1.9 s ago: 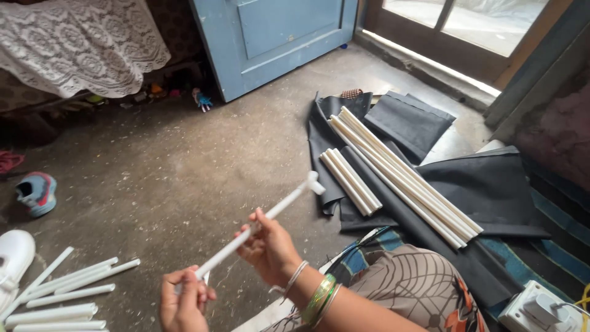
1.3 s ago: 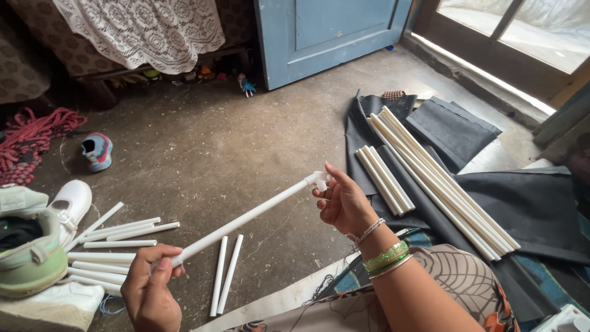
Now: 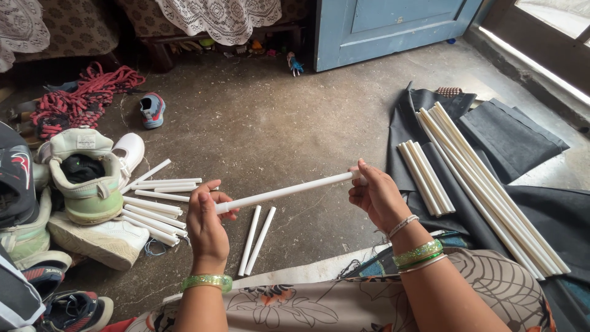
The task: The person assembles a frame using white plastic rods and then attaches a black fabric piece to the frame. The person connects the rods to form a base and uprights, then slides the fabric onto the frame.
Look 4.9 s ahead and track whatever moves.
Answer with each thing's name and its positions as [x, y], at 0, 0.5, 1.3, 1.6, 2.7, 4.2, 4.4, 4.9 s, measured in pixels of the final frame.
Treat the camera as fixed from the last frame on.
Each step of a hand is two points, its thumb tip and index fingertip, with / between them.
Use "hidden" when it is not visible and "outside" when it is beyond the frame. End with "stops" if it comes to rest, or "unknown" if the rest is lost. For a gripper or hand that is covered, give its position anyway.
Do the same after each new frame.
long white plastic rod: [288, 191] [287, 195] [274, 200] [271, 206] [368, 170] [369, 170] [369, 168] [353, 175]
white plastic corner connector: [218, 208] [219, 213] [191, 202] [203, 206] hidden [315, 208] [315, 208] [308, 212]
white plastic corner connector: [358, 175] [356, 177] [358, 201] [338, 206] [389, 118] [407, 137] [410, 139] [397, 141]
left hand: [199, 194]/[219, 186] [202, 193]/[221, 214] [163, 199]/[198, 185] [188, 192]/[207, 192] [352, 233]/[352, 214] [320, 220]/[312, 197] [320, 222]/[312, 204] [311, 222]/[304, 205]
right hand: [361, 161]/[351, 174] [363, 163]/[356, 178] [342, 184]/[337, 194] [331, 193]/[335, 212] [368, 165]/[358, 184] [380, 161]/[365, 171] [377, 162]/[363, 169] [356, 169]/[342, 177]

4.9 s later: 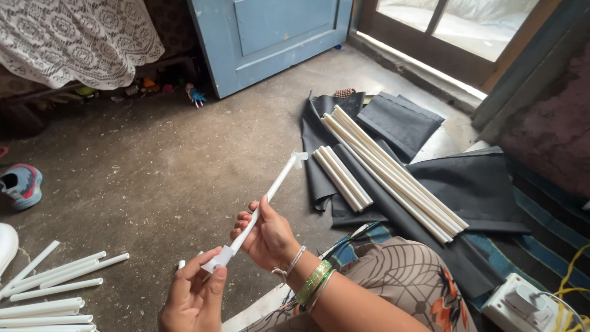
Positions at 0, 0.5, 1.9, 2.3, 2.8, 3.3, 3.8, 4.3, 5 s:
long white plastic rod: [265, 202] [267, 205] [255, 206] [257, 205] [255, 207] [254, 213] [189, 217] [206, 243] [221, 242]
white plastic corner connector: [219, 260] [220, 271] [189, 273] [194, 266] [190, 272] [201, 273] [135, 282] [123, 292] [151, 268]
white plastic corner connector: [299, 158] [299, 158] [324, 155] [326, 157] [322, 154] [307, 157] [241, 164] [287, 199] [287, 218]
left hand: [224, 270]/[214, 254] [206, 280]/[201, 259] [170, 267]/[187, 256] [174, 261]/[194, 250] [171, 260]/[195, 247] [185, 263]/[200, 254] [124, 269]/[142, 263] [109, 277]/[134, 277] [142, 256]/[155, 247]
right hand: [267, 195]/[254, 208] [271, 195]/[256, 208] [251, 203]/[237, 216] [249, 205]/[238, 215] [245, 209]/[235, 220] [242, 220]/[233, 233] [284, 204]/[283, 191] [276, 174]/[271, 197] [267, 193]/[273, 214]

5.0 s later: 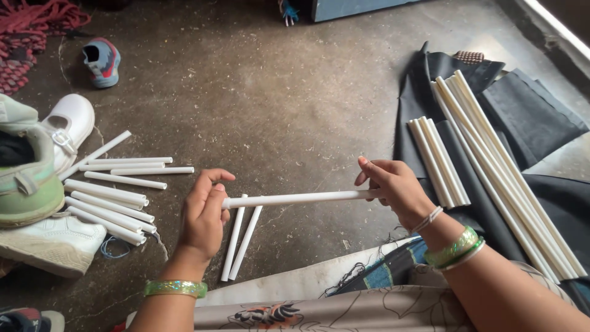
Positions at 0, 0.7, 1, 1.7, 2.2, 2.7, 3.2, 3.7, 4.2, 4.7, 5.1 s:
long white plastic rod: [300, 197] [305, 211] [278, 198] [280, 201] [299, 171] [345, 168] [283, 192] [257, 221] [262, 214] [333, 153] [331, 137]
white plastic corner connector: [226, 203] [239, 216] [214, 194] [220, 200] [238, 133] [340, 103] [220, 134] [179, 170] [195, 166] [322, 74] [327, 38]
white plastic corner connector: [375, 194] [372, 207] [343, 202] [341, 202] [341, 219] [341, 237] [341, 264] [348, 300] [339, 264] [331, 233] [330, 229]
left hand: [219, 188]/[233, 182] [228, 197]/[238, 197] [206, 173]/[218, 170] [207, 176]/[221, 177] [169, 177]/[188, 178] [246, 244]/[243, 235] [229, 182]/[225, 183] [166, 163]/[185, 161] [183, 160]/[199, 160] [267, 233]/[256, 221] [279, 207]/[273, 208]
right hand: [361, 160]/[357, 183] [354, 185]/[358, 204] [333, 180]/[337, 205] [326, 188]/[341, 209] [336, 204]/[335, 222] [345, 194]/[334, 201] [315, 215]/[297, 228] [299, 244]/[279, 260] [294, 241]/[282, 247] [334, 180]/[319, 185] [328, 179]/[319, 180]

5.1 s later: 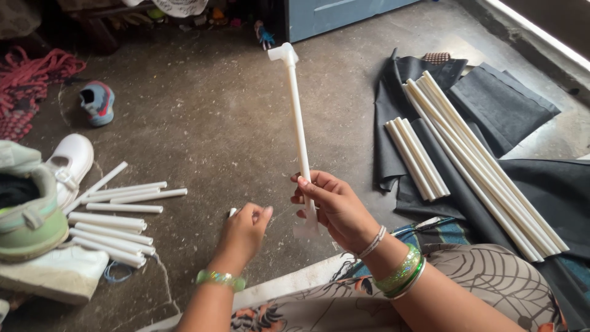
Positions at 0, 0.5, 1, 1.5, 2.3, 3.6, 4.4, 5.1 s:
long white plastic rod: [301, 143] [305, 169] [292, 193] [285, 196] [289, 201] [314, 139] [312, 135] [299, 149]
white plastic corner connector: [284, 54] [353, 120] [366, 172] [358, 168] [360, 172] [309, 210] [338, 200] [340, 210]
white plastic corner connector: [309, 230] [263, 221] [216, 217] [200, 224] [205, 227] [322, 71] [292, 69] [266, 95]
short white plastic rod: [227, 268] [227, 268] [227, 268] [227, 268] [227, 268] [227, 268] [289, 221] [293, 225]
left hand: [266, 214]/[262, 216] [269, 221]/[272, 204] [213, 214]/[226, 200] [206, 207]/[216, 208] [208, 211]/[220, 219] [249, 241]/[241, 239] [295, 233]/[295, 209] [302, 235]/[304, 213]
right hand: [303, 182]/[295, 184] [341, 158]/[337, 156] [368, 140]/[349, 157] [358, 142]/[345, 147] [361, 145]/[350, 153] [307, 168]/[297, 163] [320, 158]/[305, 155] [314, 172]/[303, 174]

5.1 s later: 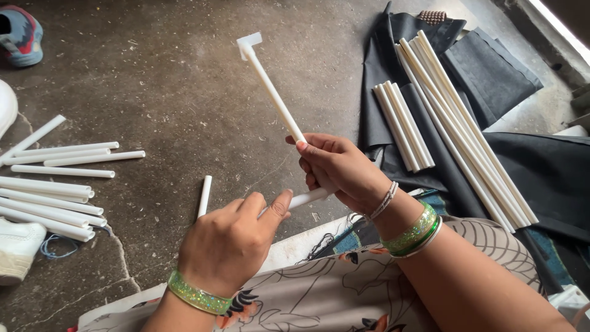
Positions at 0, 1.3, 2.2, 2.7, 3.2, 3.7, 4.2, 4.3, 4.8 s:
long white plastic rod: [285, 116] [275, 121] [294, 99] [310, 75] [345, 154] [343, 159] [323, 177] [322, 172] [330, 151]
white plastic corner connector: [327, 189] [319, 193] [326, 191] [318, 174] [322, 230] [331, 230] [324, 211] [315, 208] [307, 189]
white plastic corner connector: [248, 44] [235, 53] [268, 4] outside [389, 58] [373, 64] [325, 110] [330, 108] [369, 99]
short white plastic rod: [277, 208] [277, 217] [274, 212] [266, 183] [268, 222] [273, 227] [289, 255] [285, 254] [250, 184]
short white plastic rod: [204, 198] [204, 198] [204, 198] [204, 198] [204, 198] [208, 206] [259, 189] [253, 187] [207, 182]
left hand: [284, 218]/[288, 192] [295, 218]/[288, 205] [282, 218]/[257, 225] [272, 196]/[248, 195] [236, 196]/[239, 196] [208, 212]/[201, 196] [250, 194]/[250, 159] [248, 193]/[248, 158] [222, 183]/[218, 153]
right hand: [301, 145]/[286, 146] [294, 152]/[277, 152] [304, 137]/[301, 152] [319, 111]/[306, 114] [360, 84]/[343, 91] [347, 98]/[329, 112] [313, 141]/[304, 154] [318, 138]/[308, 145] [335, 114]/[326, 115]

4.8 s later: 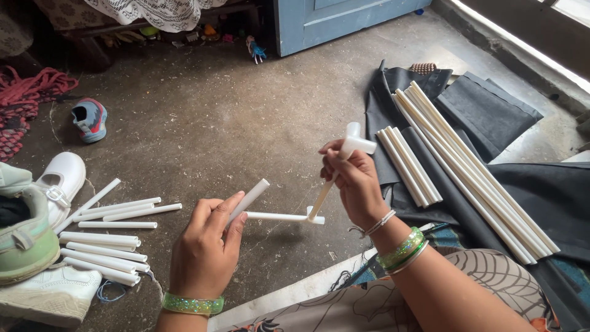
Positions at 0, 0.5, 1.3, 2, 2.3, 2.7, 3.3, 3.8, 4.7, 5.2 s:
long white plastic rod: [329, 184] [311, 197] [321, 214] [323, 222] [325, 231] [330, 227] [331, 217] [290, 214] [273, 229] [272, 228]
white plastic corner connector: [313, 217] [305, 226] [318, 241] [322, 247] [320, 257] [326, 228] [323, 246] [230, 255] [221, 241] [217, 240]
white plastic corner connector: [355, 141] [322, 162] [323, 175] [326, 186] [335, 191] [347, 190] [348, 169] [349, 174] [325, 218] [327, 219]
short white plastic rod: [267, 217] [265, 236] [283, 270] [285, 276] [281, 292] [300, 265] [290, 263] [174, 252] [199, 232] [196, 219]
short white plastic rod: [235, 210] [246, 217] [339, 209] [369, 209] [391, 222] [432, 272] [400, 206] [331, 133] [334, 202] [334, 200]
left hand: [245, 216]/[241, 193] [255, 222]/[252, 200] [290, 214]/[293, 185] [282, 207]/[295, 180] [298, 214]/[293, 197] [303, 218]/[308, 244] [295, 208]/[283, 192] [198, 231]/[176, 240] [208, 228]/[209, 231] [213, 220]/[212, 233]
right hand: [330, 155]/[323, 156] [320, 165]/[312, 141] [325, 152]/[303, 171] [321, 164]/[308, 180] [327, 169]/[315, 185] [320, 178]/[308, 195] [349, 148]/[331, 159] [365, 153]/[340, 151] [322, 204]/[319, 199] [328, 212]/[325, 211]

